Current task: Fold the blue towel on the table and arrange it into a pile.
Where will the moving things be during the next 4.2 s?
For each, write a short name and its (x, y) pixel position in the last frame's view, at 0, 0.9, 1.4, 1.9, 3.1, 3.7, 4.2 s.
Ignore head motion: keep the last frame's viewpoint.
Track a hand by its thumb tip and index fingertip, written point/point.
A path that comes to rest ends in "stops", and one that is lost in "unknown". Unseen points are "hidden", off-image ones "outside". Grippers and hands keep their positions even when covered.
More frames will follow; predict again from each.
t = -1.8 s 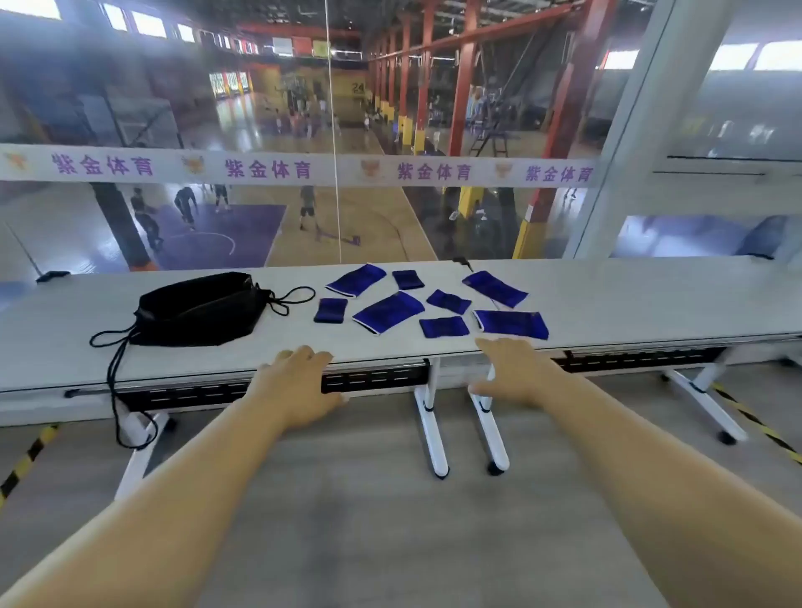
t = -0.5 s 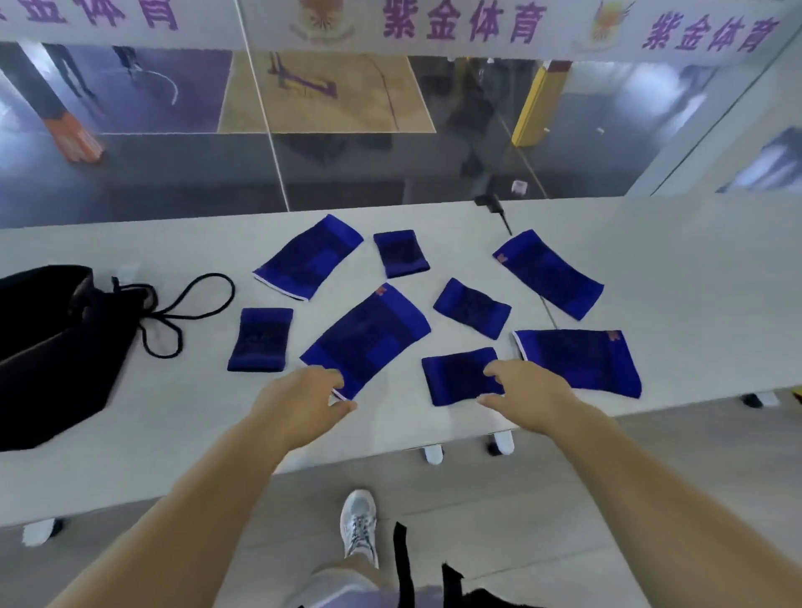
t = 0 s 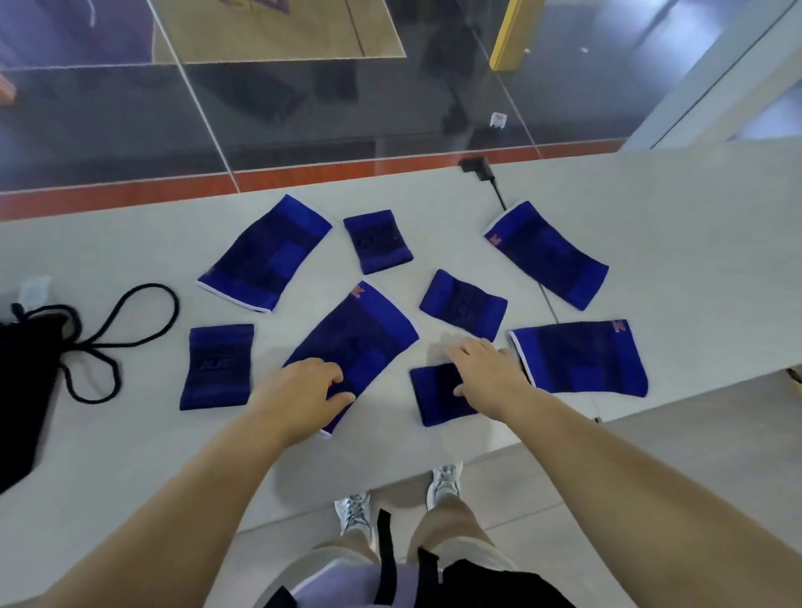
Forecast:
small blue wristband: (451, 391) (550, 286) (490, 275) (471, 303) (489, 281) (476, 289) (468, 292)
small blue wristband: (464, 305) (464, 305) (486, 306) (472, 307) (489, 286) (476, 292) (468, 295)
left hand: (354, 384)/(343, 369) (473, 327)/(468, 299) (466, 287)/(466, 289) (463, 307)/(454, 316) (492, 288)/(476, 258) (465, 279)/(456, 268) (434, 273)/(426, 271)
right hand: (456, 385)/(448, 350) (565, 281)/(554, 268) (511, 271)/(502, 262) (486, 293)/(489, 286) (512, 285)/(492, 251) (489, 271)/(484, 263) (477, 285)/(474, 274)

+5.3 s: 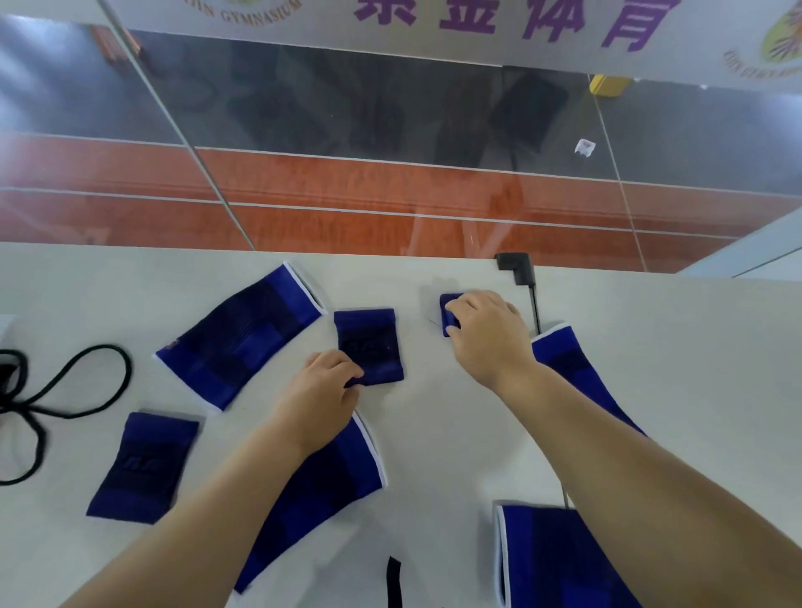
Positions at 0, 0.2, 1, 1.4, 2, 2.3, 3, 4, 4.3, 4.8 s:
small blue wristband: (456, 313) (473, 312) stops
small blue wristband: (456, 316) (473, 316) stops
small blue wristband: (370, 345) (370, 345) (386, 352) (322, 398) (156, 480) (133, 473) (151, 476) (125, 480) (135, 491) (194, 454)
small blue wristband: (144, 466) (144, 466) (144, 466) (147, 458) (156, 475) (158, 467) (170, 475) (145, 476) (152, 487) (204, 453)
left hand: (355, 380)/(361, 368) (327, 397)/(329, 391) (239, 431)/(239, 421) (187, 493)/(186, 477) (94, 479)/(110, 498) (96, 482)/(97, 466) (104, 482)/(104, 499) (65, 482)/(69, 462) (59, 492)/(60, 492) (156, 470)/(167, 427)
right hand: (454, 320)/(451, 306) (401, 350)/(406, 351) (401, 358)/(394, 339) (347, 392)/(329, 391) (171, 473)/(161, 466) (156, 473)/(146, 462) (169, 478)/(185, 452) (146, 479)/(119, 452) (179, 499)/(120, 490) (176, 474)/(195, 433)

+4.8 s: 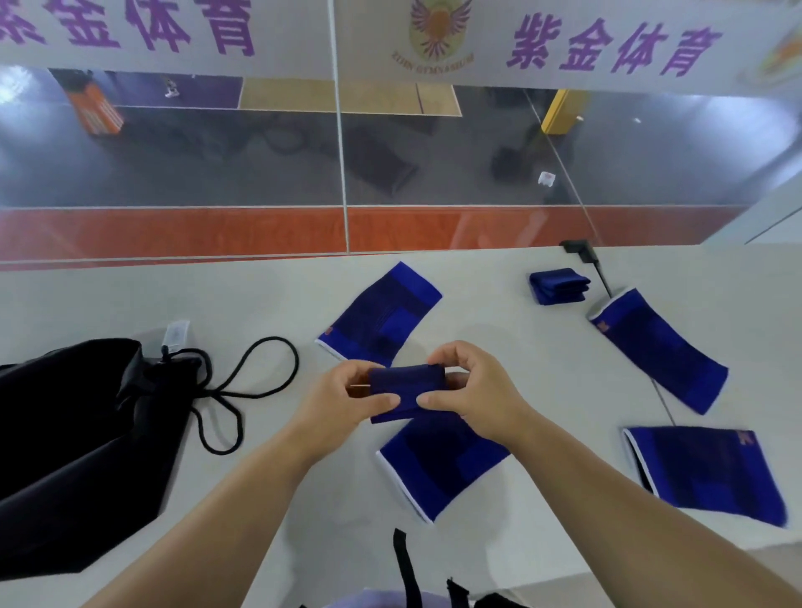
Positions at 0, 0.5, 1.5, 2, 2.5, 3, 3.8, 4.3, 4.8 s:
small blue wristband: (407, 391) (469, 349) (489, 302) (500, 281) stops
small blue wristband: (407, 395) (472, 349) (491, 303) (502, 283) stops
blue sleeve with white trim: (381, 315) (381, 315) (381, 315) (389, 303) (384, 321) (396, 348) (464, 314) stops
blue sleeve with white trim: (442, 454) (442, 454) (442, 454) (442, 454) (442, 454) (467, 448) (492, 433) (516, 376) (453, 369)
left hand: (395, 398)/(388, 370) (460, 338)/(456, 332) (424, 325)/(422, 314) (418, 333)/(417, 318) (393, 374)/(389, 343) (385, 379)/(381, 368) (478, 393)/(478, 389) (534, 391)/(530, 369) (430, 343)/(443, 326)
right hand: (415, 396)/(426, 363) (484, 338)/(488, 322) (525, 322)/(508, 311) (501, 280)/(496, 270) (479, 405)/(483, 366) (510, 420)/(527, 393) (546, 372)/(524, 368) (544, 322)/(558, 334) (493, 363)/(488, 336)

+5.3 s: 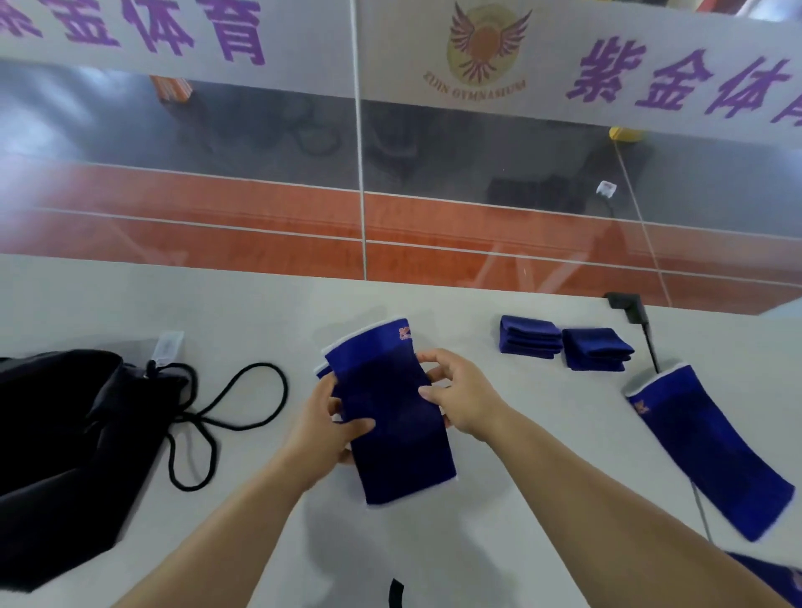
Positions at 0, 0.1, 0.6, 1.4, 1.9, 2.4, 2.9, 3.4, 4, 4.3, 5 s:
blue sleeve with white trim: (382, 417) (378, 411) (379, 435) (372, 474) (379, 468) (407, 493) (419, 505) (415, 481) (446, 359) stops
blue sleeve with white trim: (390, 411) (387, 413) (385, 440) (380, 465) (389, 448) (411, 469) (419, 491) (415, 472) (446, 354) stops
left hand: (371, 423)/(367, 377) (364, 424)/(359, 383) (359, 444)/(346, 435) (351, 459)/(343, 468) (352, 427)/(345, 404) (385, 460)/(389, 450) (386, 476)/(387, 454) (365, 458)/(359, 446) (380, 426)/(372, 416) (382, 445)/(374, 435) (474, 568)/(466, 550)
right hand: (426, 387)/(408, 361) (417, 386)/(403, 361) (414, 449)/(413, 415) (402, 463)/(412, 452) (422, 431)/(443, 391) (437, 461)/(442, 454) (452, 466)/(459, 431) (425, 525)/(417, 500) (457, 368)/(442, 348) (468, 370)/(460, 357) outside/(608, 575)

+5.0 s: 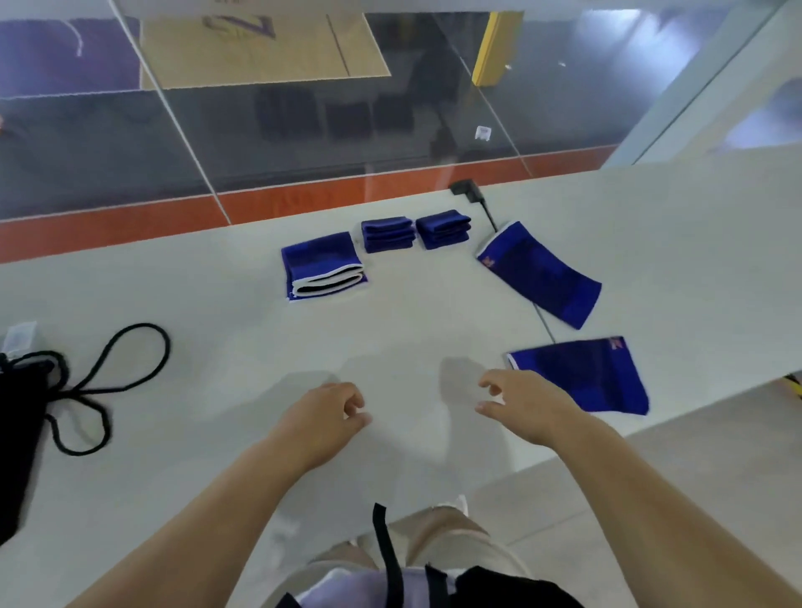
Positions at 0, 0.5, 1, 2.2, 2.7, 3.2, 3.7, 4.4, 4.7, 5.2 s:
blue sleeve with white trim: (583, 375) (574, 378) (533, 377) (496, 353) (497, 349) (497, 349) (496, 350) (482, 357) (486, 365) (497, 348)
blue sleeve with white trim: (539, 273) (539, 273) (539, 273) (549, 304) (556, 342) (565, 323) (496, 335) (483, 358) (486, 364) (497, 346)
left hand: (368, 408)/(364, 402) (518, 399)/(509, 390) (501, 401)/(489, 373) (498, 386)/(485, 354) (503, 381)/(486, 349) (518, 368)/(495, 351) (486, 343)/(488, 329) (472, 350)/(459, 347) (480, 356)/(473, 358) (483, 335)/(476, 322)
right hand: (476, 400)/(477, 380) (603, 393)/(596, 371) (557, 396)/(543, 381) (570, 342)/(561, 326) (581, 341)/(591, 314) (601, 308)/(587, 300) (533, 326)/(523, 301) (518, 349)/(517, 327) (520, 352)/(523, 349) (545, 324)/(545, 293)

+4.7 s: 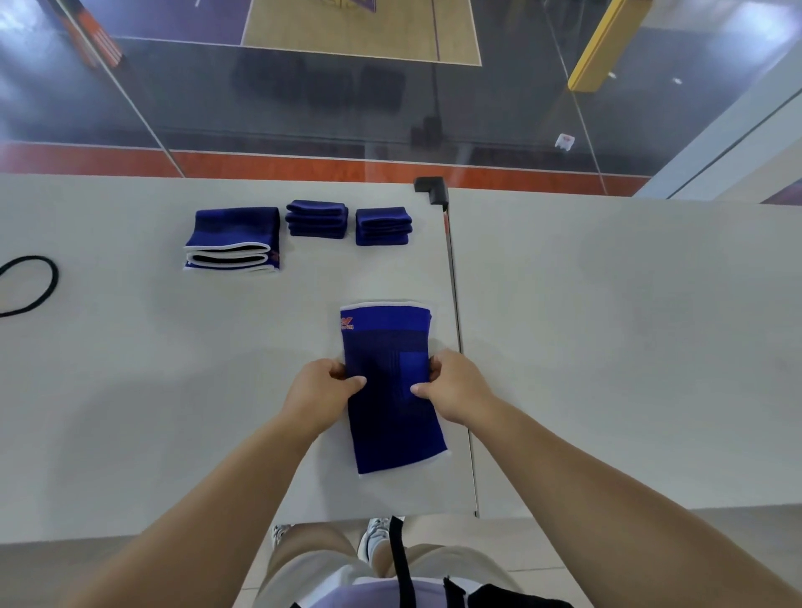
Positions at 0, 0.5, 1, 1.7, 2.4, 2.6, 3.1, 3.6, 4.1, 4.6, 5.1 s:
blue sleeve with white trim: (233, 243) (233, 243) (233, 243) (233, 243) (233, 243) (233, 243) (227, 263) (208, 239) (156, 337) (203, 362) (199, 378)
blue sleeve with white trim: (233, 238) (233, 238) (233, 238) (233, 238) (233, 238) (233, 238) (227, 258) (209, 235) (156, 333) (202, 357) (198, 373)
blue sleeve with white trim: (391, 387) (388, 372) (368, 365) (254, 380) (251, 383) (254, 396) (254, 396) (254, 396) (254, 396) (254, 396) (253, 410)
blue sleeve with white trim: (391, 386) (388, 370) (368, 363) (252, 377) (250, 379) (254, 392) (254, 392) (254, 392) (254, 392) (254, 392) (253, 406)
left hand: (360, 377)/(357, 377) (345, 355)/(337, 338) (334, 378)/(338, 361) (182, 359)/(186, 354) (164, 339)/(177, 320) (153, 310)/(160, 300) (133, 297)/(139, 289) (127, 302)/(134, 296) (109, 310)/(146, 320) (173, 372)/(152, 368) (128, 379)/(130, 366)
right hand: (412, 385)/(419, 382) (422, 361)/(432, 325) (389, 365)/(387, 342) (265, 369)/(254, 337) (221, 321)/(232, 314) (225, 240)/(232, 236) (230, 269)/(256, 227) (227, 237)/(227, 221) (174, 325)/(158, 305) (201, 350)/(222, 321) (195, 368)/(228, 351)

